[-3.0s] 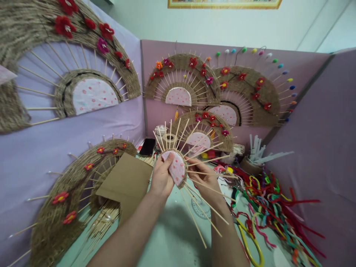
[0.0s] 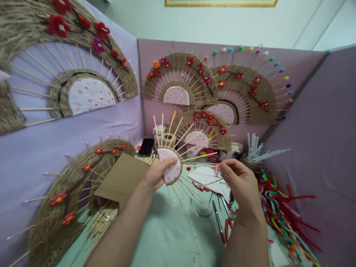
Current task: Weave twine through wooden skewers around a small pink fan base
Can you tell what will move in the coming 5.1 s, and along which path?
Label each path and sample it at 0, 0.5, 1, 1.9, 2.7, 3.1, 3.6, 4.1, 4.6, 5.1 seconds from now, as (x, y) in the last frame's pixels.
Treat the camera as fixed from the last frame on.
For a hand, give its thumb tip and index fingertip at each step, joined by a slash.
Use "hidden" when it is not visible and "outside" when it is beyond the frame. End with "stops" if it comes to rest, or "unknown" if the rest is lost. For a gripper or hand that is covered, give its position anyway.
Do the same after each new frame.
small pink fan base with wooden skewers: (171, 165) (165, 161) (169, 161) (170, 158) (168, 157) (167, 157) (162, 153) (162, 153) (160, 153) (158, 152)
strand of jute twine: (211, 165) (193, 184) (184, 185) (190, 181) (198, 179) (213, 165) (190, 184) (186, 185) (187, 186) (192, 177)
left hand: (178, 159)/(175, 157) (168, 151)/(169, 149) (168, 150)/(170, 148) (173, 154)/(176, 149) (173, 154)/(174, 152) (175, 155)/(171, 150) (166, 148)/(166, 145) (165, 148)/(166, 145) (164, 149)/(166, 146) (163, 148)/(160, 145)
right hand: (221, 164)/(221, 166) (193, 179)/(197, 185) (182, 184)/(188, 191) (193, 174)/(195, 180) (202, 176)/(203, 180) (227, 162)/(226, 165) (191, 179)/(197, 186) (187, 186)/(192, 191) (189, 187)/(194, 192) (198, 175)/(201, 181)

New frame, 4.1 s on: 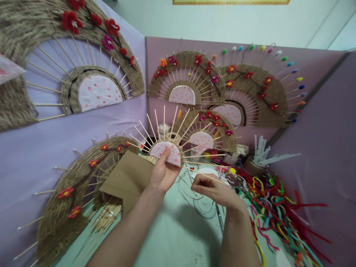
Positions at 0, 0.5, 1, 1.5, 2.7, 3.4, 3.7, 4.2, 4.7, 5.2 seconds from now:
small pink fan base with wooden skewers: (167, 152) (165, 152) (163, 150) (163, 150) (165, 151) (169, 150) (162, 147) (162, 146) (164, 149) (175, 153)
strand of jute twine: (190, 185) (192, 186) (197, 178) (210, 167) (177, 182) (186, 179) (191, 176) (209, 165) (175, 186) (191, 180)
left hand: (170, 147)/(172, 145) (169, 148)/(171, 145) (168, 147)/(166, 144) (171, 148)/(165, 144) (167, 148)/(166, 144) (178, 150)/(177, 148) (170, 147)/(169, 143) (172, 148)/(169, 145) (172, 148)/(170, 146) (179, 153)/(180, 154)
right hand: (192, 187)/(197, 192) (193, 187)/(198, 193) (203, 176)/(205, 182) (222, 166)/(221, 167) (181, 173)/(183, 162) (187, 162)/(188, 160) (200, 168)/(198, 168) (223, 162)/(223, 162) (175, 189)/(176, 196) (191, 176)/(194, 183)

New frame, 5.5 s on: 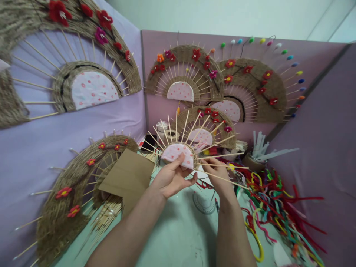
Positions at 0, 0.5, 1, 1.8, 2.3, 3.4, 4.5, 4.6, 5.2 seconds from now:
small pink fan base with wooden skewers: (179, 154) (174, 152) (170, 149) (193, 165) (187, 160) (196, 167) (188, 162) (185, 160) (176, 156)
strand of jute twine: (199, 169) (204, 163) (213, 162) (215, 163) (214, 161) (212, 161) (213, 161) (213, 162) (216, 157)
left hand: (183, 154)/(187, 157) (179, 152)/(182, 152) (176, 150)/(176, 149) (198, 166)/(204, 167) (193, 162)/(196, 161) (200, 171)/(203, 171) (193, 166)/(196, 163) (190, 164)/(192, 161) (180, 159)/(182, 157)
right hand: (200, 160)/(199, 162) (208, 159)/(207, 161) (228, 164)/(225, 163) (216, 153)/(215, 155) (221, 155)/(221, 157) (210, 154)/(212, 159) (217, 157)/(218, 159) (219, 161)/(221, 161) (229, 157)/(228, 157)

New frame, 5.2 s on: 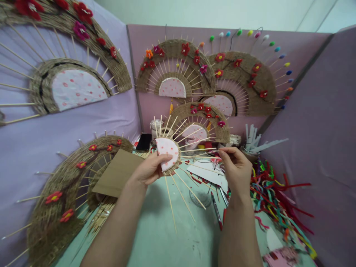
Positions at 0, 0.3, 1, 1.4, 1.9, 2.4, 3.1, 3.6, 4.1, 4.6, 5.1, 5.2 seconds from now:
small pink fan base with wooden skewers: (169, 154) (187, 165) (182, 162) (167, 154) (161, 151) (168, 154) (163, 152) (161, 152) (174, 157) (180, 162) (176, 163) (176, 164)
strand of jute twine: (209, 152) (204, 156) (200, 160) (202, 159) (183, 158) (182, 161) (180, 160) (180, 167) (189, 158) (195, 159) stops
left hand: (173, 157)/(174, 154) (189, 170)/(193, 165) (184, 169)/(192, 159) (166, 157)/(180, 148) (159, 154)/(171, 142) (165, 156)/(179, 147) (161, 154)/(173, 143) (159, 153)/(173, 142) (176, 163)/(180, 155) (183, 169)/(187, 163) (183, 163)/(182, 161) (182, 164)/(182, 161)
right hand: (221, 152)/(220, 151) (204, 150)/(204, 151) (202, 152)/(203, 154) (217, 152)/(217, 153) (189, 158)/(191, 147) (186, 153)/(183, 155) (188, 159)/(184, 153) (184, 167)/(183, 170) (185, 171)/(184, 151) (194, 155)/(193, 159) stops

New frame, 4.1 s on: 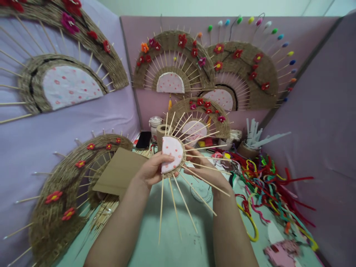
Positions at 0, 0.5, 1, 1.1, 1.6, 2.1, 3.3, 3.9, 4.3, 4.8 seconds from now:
small pink fan base with wooden skewers: (173, 154) (179, 159) (175, 160) (175, 161) (171, 158) (167, 157) (184, 168) (183, 168) (178, 167) (185, 175)
strand of jute twine: (188, 154) (194, 156) (193, 156) (192, 156) (194, 157) (205, 152) hidden (200, 151) (212, 155) (217, 156)
left hand: (175, 160)/(179, 152) (182, 166)/(186, 160) (182, 160)/(181, 158) (181, 161)/(181, 158) (177, 157)/(177, 154) (173, 156)/(172, 153) (191, 167)/(193, 165) (188, 169)/(190, 167) (184, 168)/(185, 165) (190, 178)/(191, 175)
right hand: (185, 168)/(183, 148) (193, 152)/(193, 155) (193, 153)/(191, 155) (193, 153)/(191, 155) (195, 156)/(195, 157) (216, 151)/(216, 152) unknown

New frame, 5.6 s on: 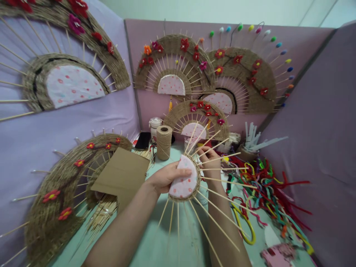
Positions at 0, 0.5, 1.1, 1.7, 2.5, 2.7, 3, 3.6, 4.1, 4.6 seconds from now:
small pink fan base with wooden skewers: (185, 178) (186, 180) (180, 176) (188, 185) (190, 188) (190, 187) (190, 186) (191, 193) (194, 200) (195, 199)
strand of jute twine: (199, 154) (202, 155) (220, 156) (216, 157) (198, 156) (200, 156) (204, 155) (221, 160) (214, 162) (184, 160)
left hand: (193, 172)/(192, 172) (194, 177)/(195, 175) (188, 171)/(187, 169) (197, 183)/(197, 180) (196, 170)/(198, 170) (198, 172)/(197, 170) (198, 172)/(197, 167) (202, 180)/(203, 174) (206, 187)/(208, 180) (206, 188)/(204, 183)
right hand: (198, 148)/(198, 151) (202, 147)/(201, 150) (235, 153)/(238, 148) (226, 148)/(228, 147) (197, 149)/(197, 152) unknown

